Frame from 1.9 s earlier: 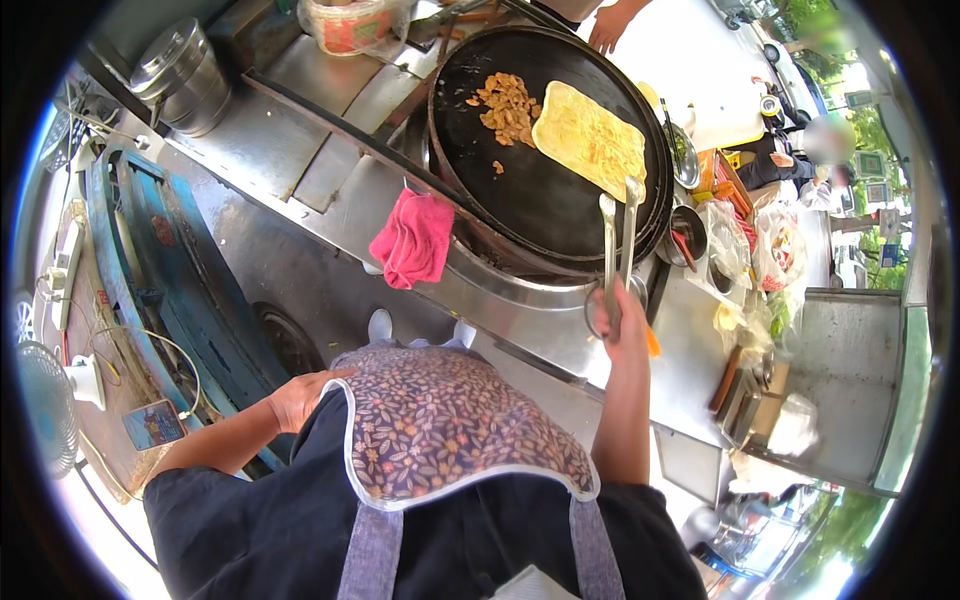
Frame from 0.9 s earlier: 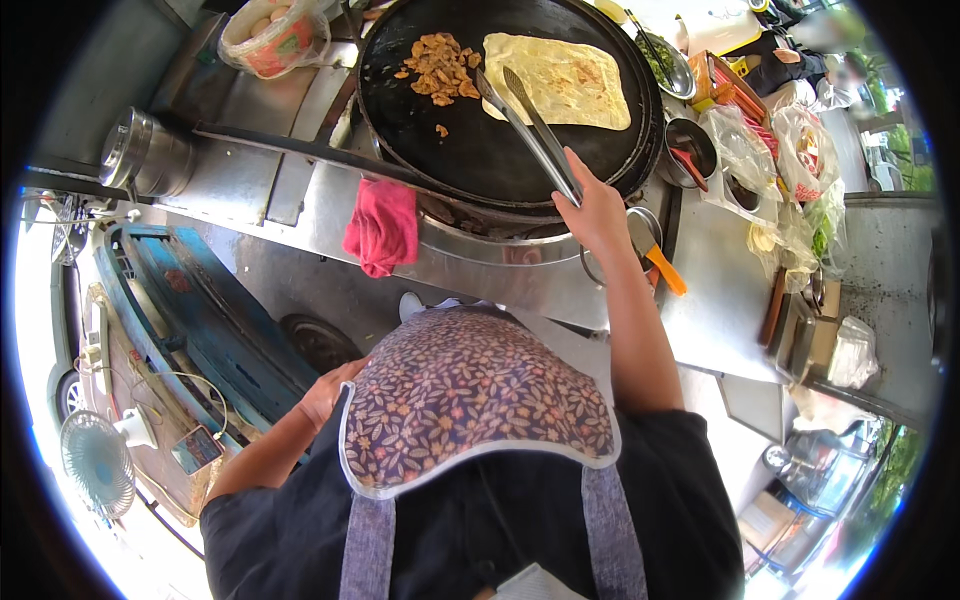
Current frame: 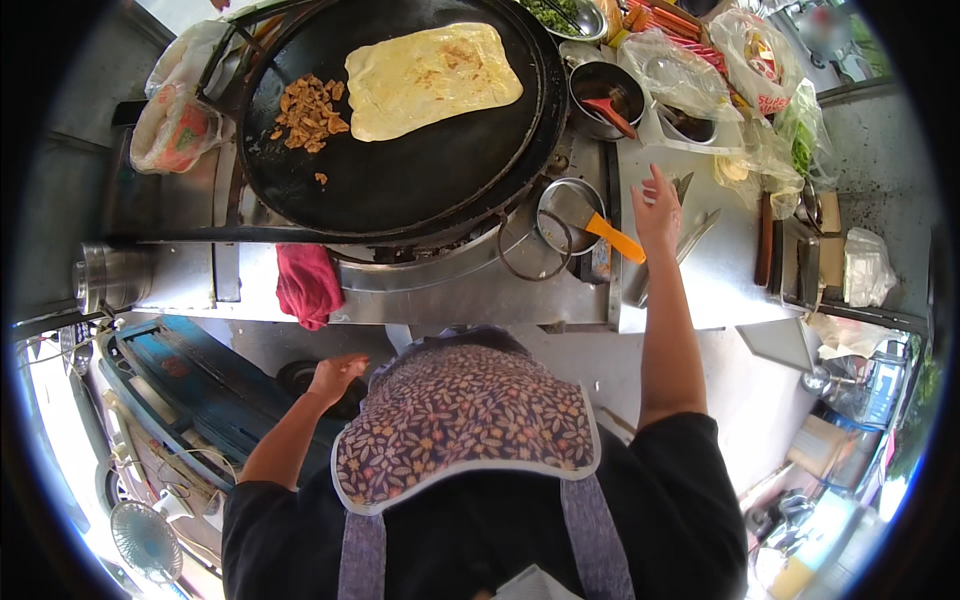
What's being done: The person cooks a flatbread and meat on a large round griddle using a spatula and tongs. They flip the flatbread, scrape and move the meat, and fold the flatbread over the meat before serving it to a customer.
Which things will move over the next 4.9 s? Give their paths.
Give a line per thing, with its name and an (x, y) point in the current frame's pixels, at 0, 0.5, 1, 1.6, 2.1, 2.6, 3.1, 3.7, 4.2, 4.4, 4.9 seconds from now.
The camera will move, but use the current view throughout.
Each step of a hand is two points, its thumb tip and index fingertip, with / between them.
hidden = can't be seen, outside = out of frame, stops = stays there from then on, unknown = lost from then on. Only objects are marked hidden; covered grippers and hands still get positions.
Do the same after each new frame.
rectangular yellow flatbread: (432, 79) (432, 79) (432, 79) (432, 79) (432, 79) (432, 79) (432, 79) (432, 79) (432, 79) (432, 79) (455, 18)
metal tongs: (675, 247) (675, 247) (675, 247) (675, 247) (675, 247) (675, 247) (675, 247) (675, 247) (675, 238) (519, 179) (450, 65)
red-handled basting brush: (609, 114) (624, 94) (621, 89) (372, 108) (534, 37) (385, 58) (414, 98) (602, 111) (602, 111) (602, 111) hidden
left hand: (363, 369)/(367, 359) (412, 300)/(428, 292) (429, 288)/(441, 282) (361, 361)/(363, 361) (373, 414)/(374, 415) (361, 393)/(361, 391) (355, 394)/(355, 396) (356, 361)/(354, 363) (340, 352)/(337, 353) (338, 361)/(336, 361) (336, 384)/(338, 386)
right hand: (634, 189)/(654, 163) (651, 88)/(645, 86) (634, 94)/(636, 93) (397, 103)/(397, 98) (566, 23)/(564, 29) (408, 35)/(412, 38) (441, 106)/(438, 95) (666, 202)/(692, 188) (656, 259)/(692, 252) (570, 246)/(575, 217) (516, 109)/(521, 80)

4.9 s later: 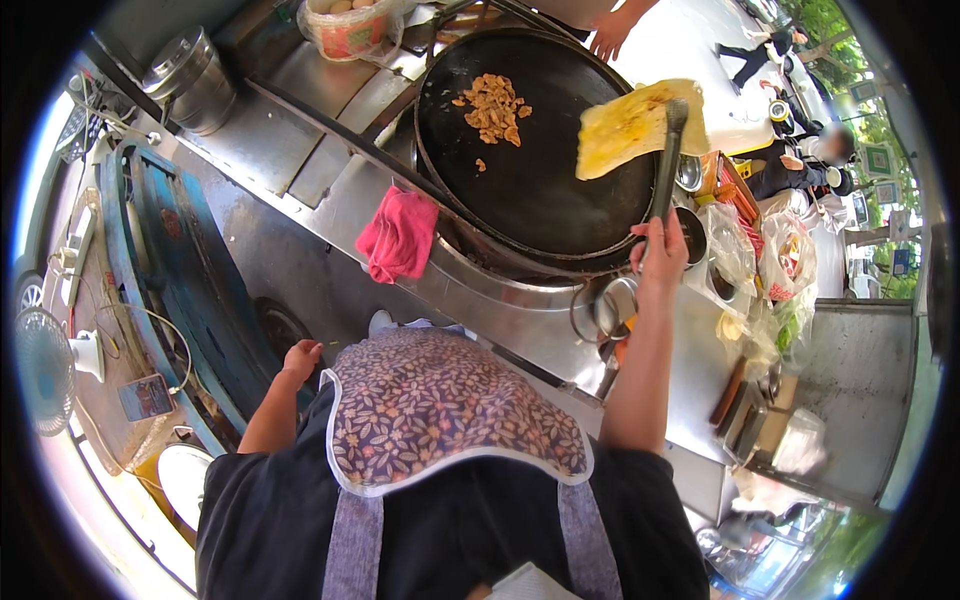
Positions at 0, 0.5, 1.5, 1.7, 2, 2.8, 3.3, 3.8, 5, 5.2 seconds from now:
rectangular yellow flatbread: (639, 127) (599, 149) stops
metal tongs: (666, 177) (548, 193) (528, 160) (541, 167) (546, 159) (498, 240) (476, 203) (517, 150) (522, 140) (543, 136)
left hand: (320, 344)/(318, 346) (340, 334)/(333, 335) (347, 336)/(340, 337) (344, 353)/(337, 355) (344, 360)/(339, 364) (342, 367)/(337, 370) (329, 357)/(325, 357) (335, 347)/(330, 347) (332, 371)/(326, 372) (323, 377)/(320, 378)
right hand: (654, 219)/(661, 201) (590, 241)/(603, 210) (564, 190)/(567, 168) (575, 188)/(579, 169) (581, 187)/(594, 160) (556, 275)/(581, 241) (538, 273)/(562, 231) (540, 199)/(547, 178) (537, 177)/(541, 159) (556, 186)/(571, 160)

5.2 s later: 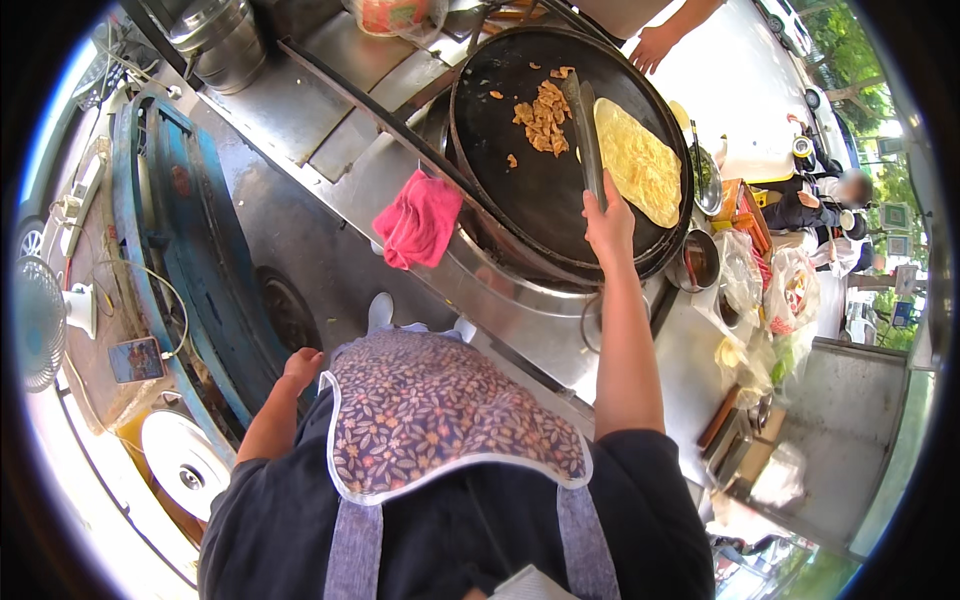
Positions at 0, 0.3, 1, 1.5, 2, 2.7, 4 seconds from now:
metal tongs: (585, 142) (563, 145) (557, 134) (573, 153) (625, 194) (639, 249) (571, 164)
left hand: (320, 354)/(316, 354) (332, 326)/(327, 324) (330, 340)/(325, 339) (328, 350)/(324, 349) (321, 300)/(317, 298) (333, 315)/(327, 317) (324, 328)/(320, 327)
right hand: (585, 192)/(603, 168) (571, 203)/(588, 171) (566, 188)/(582, 156) (585, 209)/(597, 173) (614, 248)/(640, 225) (622, 297)/(649, 278) (573, 219)/(588, 193)

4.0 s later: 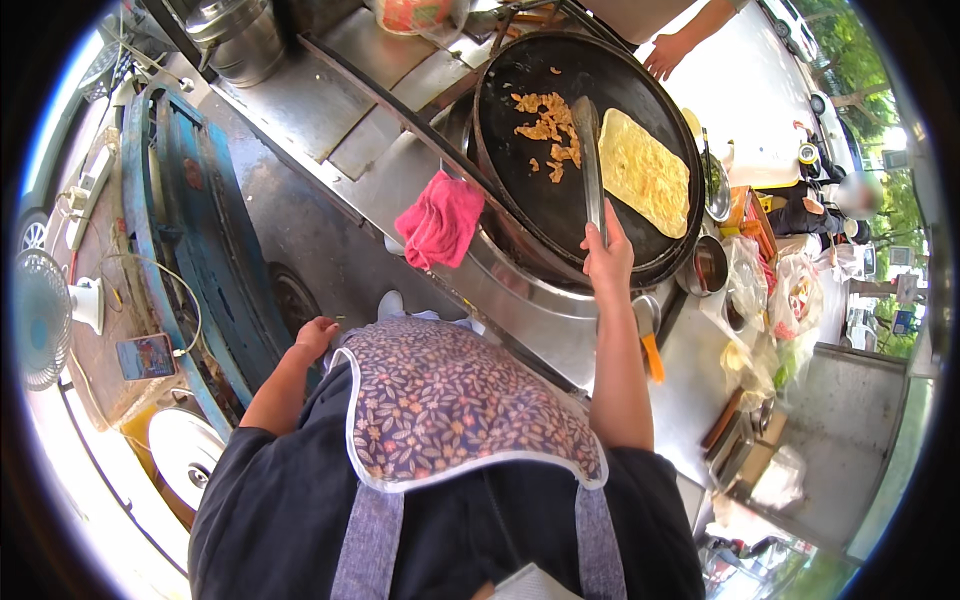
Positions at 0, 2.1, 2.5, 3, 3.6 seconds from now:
rectangular yellow flatbread: (645, 171) (645, 171) (645, 171) (614, 179) (648, 169)
metal tongs: (591, 169) (557, 173) (683, 233) (690, 262) (695, 246)
left hand: (336, 326)/(332, 325) (358, 310)/(352, 309) (337, 331)/(332, 331) (373, 303)/(365, 301) (354, 342)/(346, 345)
right hand: (591, 223)/(606, 198) (565, 228)/(581, 193) (655, 282)/(679, 263) (697, 298)/(685, 290) (691, 278)/(700, 247)

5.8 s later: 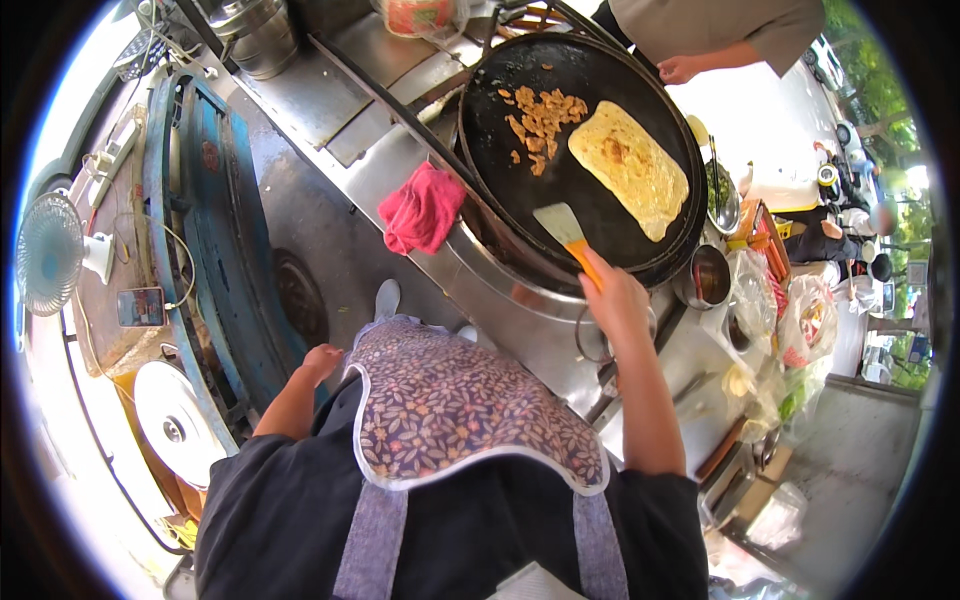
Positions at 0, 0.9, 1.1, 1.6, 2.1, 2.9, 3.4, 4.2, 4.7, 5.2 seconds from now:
orange-handled metal spatula: (574, 244) (535, 130) (587, 134) (586, 134) (569, 138) (601, 117) (590, 125) (575, 164) (566, 144) (580, 121)
pile of browned meat pieces: (543, 122) (529, 104) (537, 116) (541, 118) (537, 113) (534, 114) (535, 116) (528, 113) (535, 111) (528, 101)
left hand: (341, 351)/(336, 354) (338, 334)/(335, 337) (355, 314)/(351, 314) (349, 344)/(349, 352) (339, 328)/(336, 330) (337, 320)/(335, 321) (334, 329)/(331, 330) (342, 321)/(338, 322) (331, 343)/(328, 345) (330, 341)/(328, 342)
right hand: (588, 278)/(591, 248) (532, 154)/(533, 130) (579, 161)/(576, 140) (582, 149)/(582, 129) (569, 150)/(578, 134) (600, 126)/(602, 119) (586, 146)/(587, 131) (578, 186)/(586, 163) (568, 162)/(578, 153) (602, 158)/(593, 123)

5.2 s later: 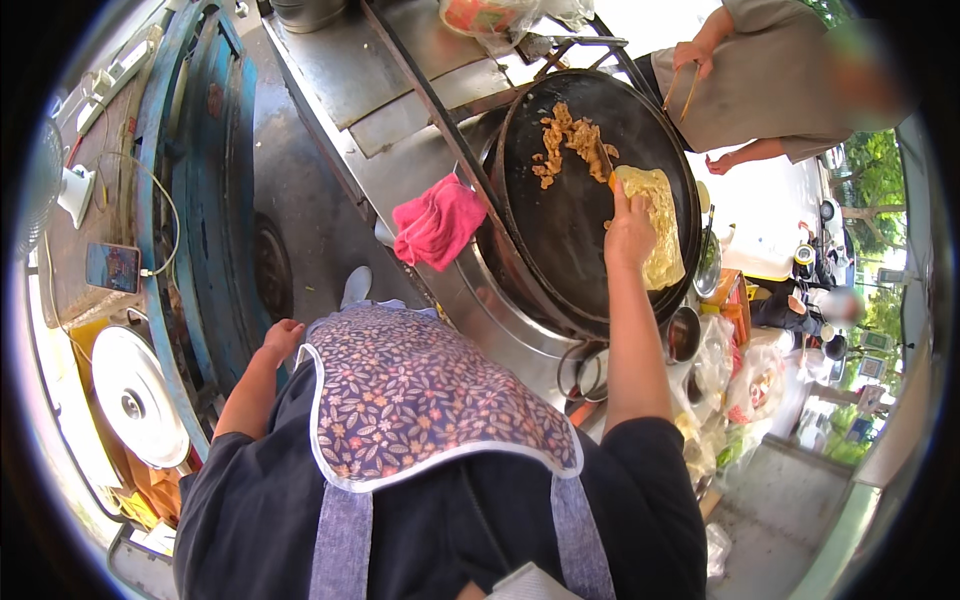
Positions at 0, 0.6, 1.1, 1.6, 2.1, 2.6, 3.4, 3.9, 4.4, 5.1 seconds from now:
orange-handled metal spatula: (609, 172) (589, 174) (604, 191) (607, 207) (593, 176) (605, 165) (576, 160) (573, 176) (564, 143) (577, 178)
left hand: (301, 324)/(298, 325) (318, 304)/(313, 303) (300, 335)/(294, 334) (325, 296)/(319, 295) (300, 332)/(295, 331) (308, 316)/(303, 315) (306, 328)/(301, 327) (310, 332)/(305, 332) (305, 330)/(300, 329) (329, 290)/(324, 287)
right hand: (621, 215)/(623, 181) (597, 191)/(598, 180) (605, 210)/(609, 196) (611, 233)/(615, 219) (592, 196)/(601, 185) (616, 204)/(616, 172) (582, 174)/(585, 161) (571, 196)/(576, 180) (562, 158)/(565, 145) (580, 194)/(581, 181)

